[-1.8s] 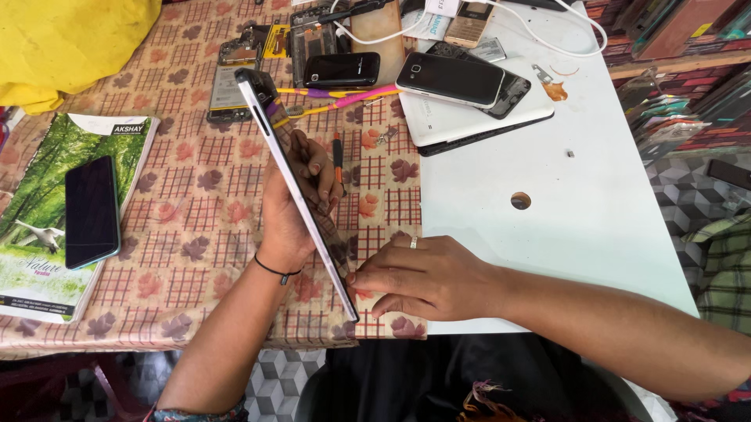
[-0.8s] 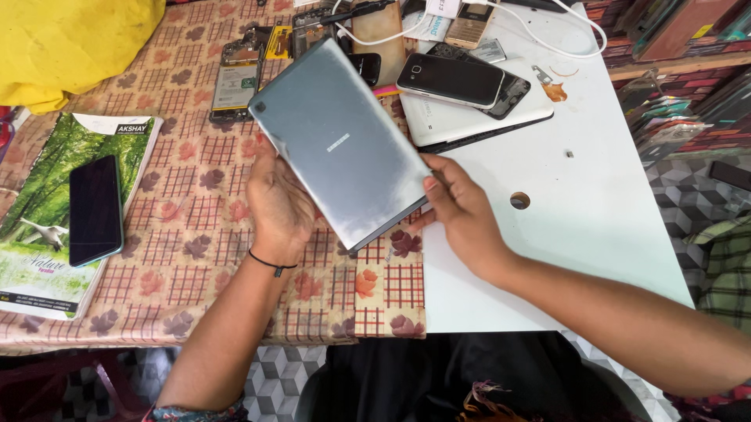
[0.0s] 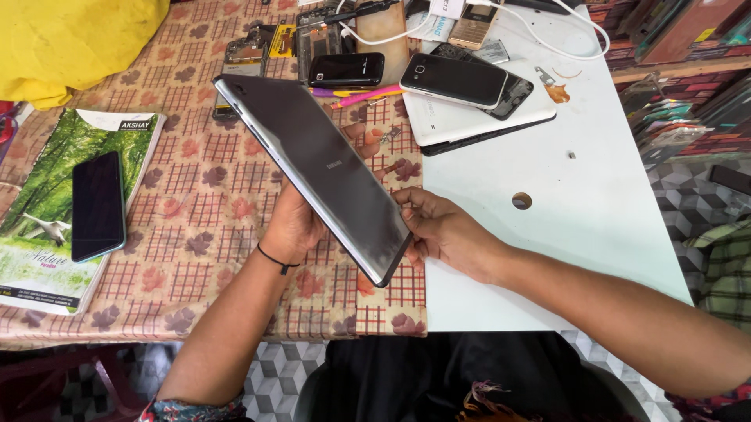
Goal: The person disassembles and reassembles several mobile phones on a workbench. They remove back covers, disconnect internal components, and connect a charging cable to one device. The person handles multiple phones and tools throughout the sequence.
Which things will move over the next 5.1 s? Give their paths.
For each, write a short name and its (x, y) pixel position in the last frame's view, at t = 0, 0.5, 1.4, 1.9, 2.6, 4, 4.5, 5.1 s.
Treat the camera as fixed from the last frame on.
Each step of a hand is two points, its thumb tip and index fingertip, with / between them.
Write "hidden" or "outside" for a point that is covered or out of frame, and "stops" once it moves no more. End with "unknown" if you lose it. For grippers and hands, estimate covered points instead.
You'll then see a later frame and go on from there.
grey Samsung tablet with cracked screen: (317, 173) (319, 172) (354, 173) (365, 172) (365, 170) (361, 171) (360, 167) (358, 166)
left hand: (316, 155)/(351, 128) (324, 160)/(338, 136) (339, 168)/(306, 103) (349, 160)/(305, 113) (354, 164)/(305, 112) (329, 158)/(290, 103) (353, 168)/(289, 105) (350, 173)/(290, 113)
right hand: (401, 204)/(381, 210) (407, 251)/(388, 178) (415, 237)/(403, 162) (429, 216)/(428, 150) (428, 215)/(427, 152) (419, 224)/(421, 159) (418, 221)/(420, 160) (417, 219)/(419, 162)

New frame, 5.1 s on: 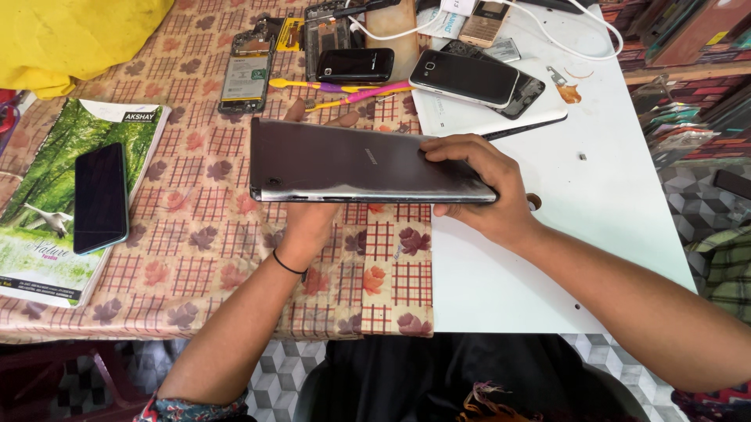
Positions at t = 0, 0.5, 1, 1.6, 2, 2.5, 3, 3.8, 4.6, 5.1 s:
grey Samsung tablet with cracked screen: (367, 162) (374, 157) (360, 132) (359, 124) (361, 128) (360, 128) (359, 128) (334, 198) (383, 127) (366, 140)
left hand: (360, 169)/(300, 107) (364, 172)/(301, 106) (295, 148)/(339, 147) (277, 147)/(325, 132) (276, 150)/(323, 131) (275, 150)/(324, 134) (275, 152)/(322, 136) (302, 149)/(329, 112) (362, 163)/(354, 119) (330, 133)/(320, 97)
right hand: (427, 216)/(430, 159) (445, 198)/(439, 155) (409, 225)/(406, 162) (416, 215)/(381, 177) (415, 212)/(382, 178) (412, 212)/(380, 179) (412, 214)/(379, 177) (409, 247)/(400, 211) (461, 182)/(439, 170) (458, 181)/(418, 182)

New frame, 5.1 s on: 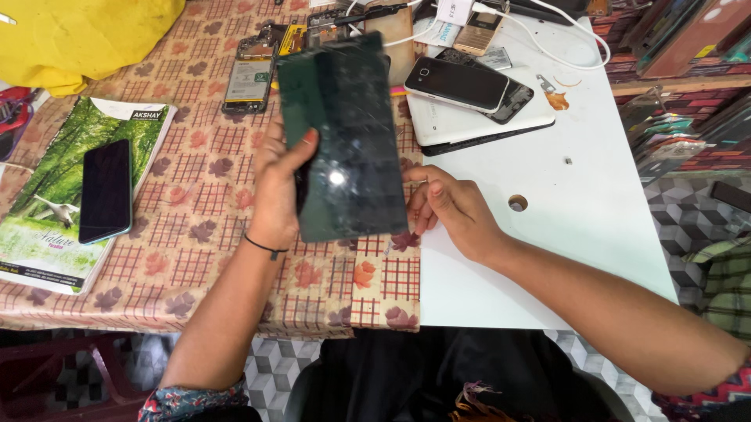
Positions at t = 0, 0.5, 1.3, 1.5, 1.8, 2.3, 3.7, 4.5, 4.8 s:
grey Samsung tablet with cracked screen: (343, 138) (192, 123) (191, 154) (181, 164) (185, 167) (196, 165) (203, 160) stops
left hand: (314, 132)/(306, 97) (167, 118)/(141, 93) (160, 134)/(144, 113) (154, 143)/(138, 120) (159, 149)/(124, 132) (189, 155)/(152, 149) (342, 145)/(342, 122) (332, 168)/(352, 153) (337, 167)/(355, 149)
right hand: (436, 181)/(402, 182) (427, 185)/(399, 187) (415, 204)/(393, 198) (414, 204)/(392, 198) (412, 206)/(390, 200) (408, 208)/(389, 203) (394, 231)/(385, 223) (430, 180)/(409, 185) (413, 186)/(407, 173)

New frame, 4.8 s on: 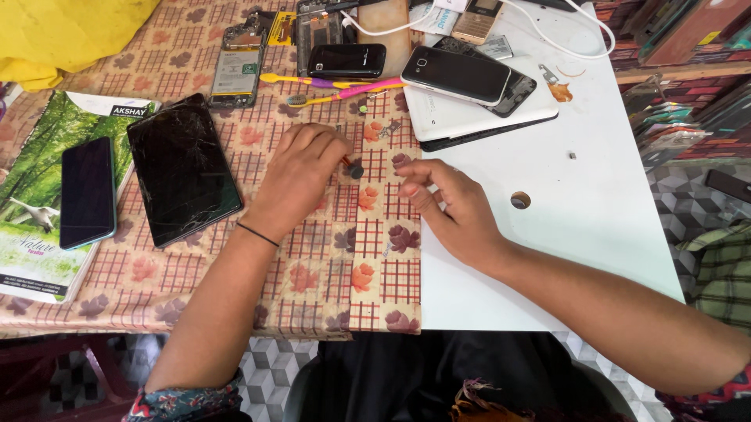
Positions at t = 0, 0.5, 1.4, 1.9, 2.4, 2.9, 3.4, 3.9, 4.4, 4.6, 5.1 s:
black and orange screwdriver: (349, 165) (410, 191) (396, 237) (395, 236) (391, 235) (382, 234) (373, 232) stops
opened Oppo phone with exposed battery: (238, 68) (238, 68) (238, 68) (244, 64) (235, 56) (366, 90) (393, 155) (409, 174) (409, 182) (408, 183) (402, 171)
left hand: (328, 167)/(346, 149) (379, 201)/(408, 172) (263, 114)/(250, 107) (252, 80)/(205, 70) (231, 56)/(209, 56) (362, 112)/(353, 96) (380, 144)/(394, 137) (407, 169)/(408, 145) (409, 176)/(410, 136) (407, 175)/(410, 139) (402, 162)/(398, 132)
right hand: (406, 186)/(400, 172) (401, 198)/(401, 178) (375, 258)/(389, 224) (377, 260)/(391, 227) (372, 259)/(383, 224) (388, 229)/(349, 222) (442, 169)/(426, 156) (428, 198)/(426, 166) (449, 179)/(427, 167) (445, 184)/(425, 170) (444, 175)/(427, 153)

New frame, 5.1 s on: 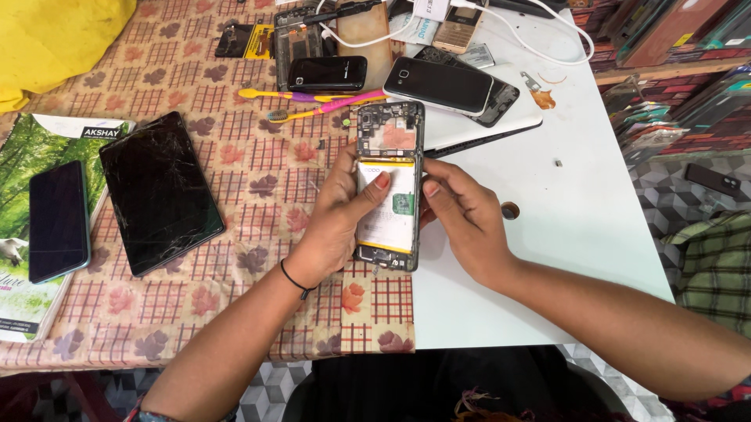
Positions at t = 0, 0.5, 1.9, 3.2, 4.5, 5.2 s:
opened Oppo phone with exposed battery: (388, 186) (369, 171) (360, 164) (354, 162) (360, 172) (367, 160)
left hand: (388, 176)/(383, 145) (367, 161)/(354, 137) (358, 156)/(338, 134) (348, 154)/(331, 133) (346, 157)/(338, 134) (370, 176)/(355, 144)
right hand: (432, 188)/(413, 166) (407, 206)/(397, 165) (411, 216)/(393, 164) (410, 197)/(393, 166) (400, 211)/(388, 158) (384, 246)/(382, 167)

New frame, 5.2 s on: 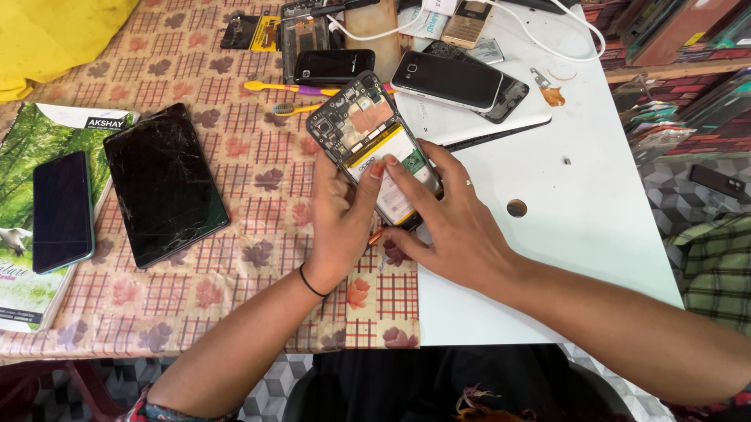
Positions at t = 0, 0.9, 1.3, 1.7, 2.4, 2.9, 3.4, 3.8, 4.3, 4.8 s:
opened Oppo phone with exposed battery: (375, 152) (383, 155) (392, 163) (391, 168) (393, 170) (393, 171) (393, 170) (394, 169) (422, 200) (432, 212)
left hand: (378, 169)/(363, 136) (383, 182)/(364, 137) (391, 189)/(378, 147) (392, 197)/(377, 155) (395, 199)/(379, 161) (396, 198)/(382, 160) (394, 197)/(382, 161) (395, 196)/(383, 161) (409, 196)/(412, 161) (422, 211)/(428, 172)
right hand: (390, 241)/(390, 160) (404, 231)/(397, 155) (403, 234)/(410, 149) (406, 243)/(411, 150) (409, 246)/(412, 150) (406, 246)/(413, 148) (405, 246)/(412, 147) (404, 243)/(411, 145) (456, 139)/(443, 115) (465, 140)/(452, 140)

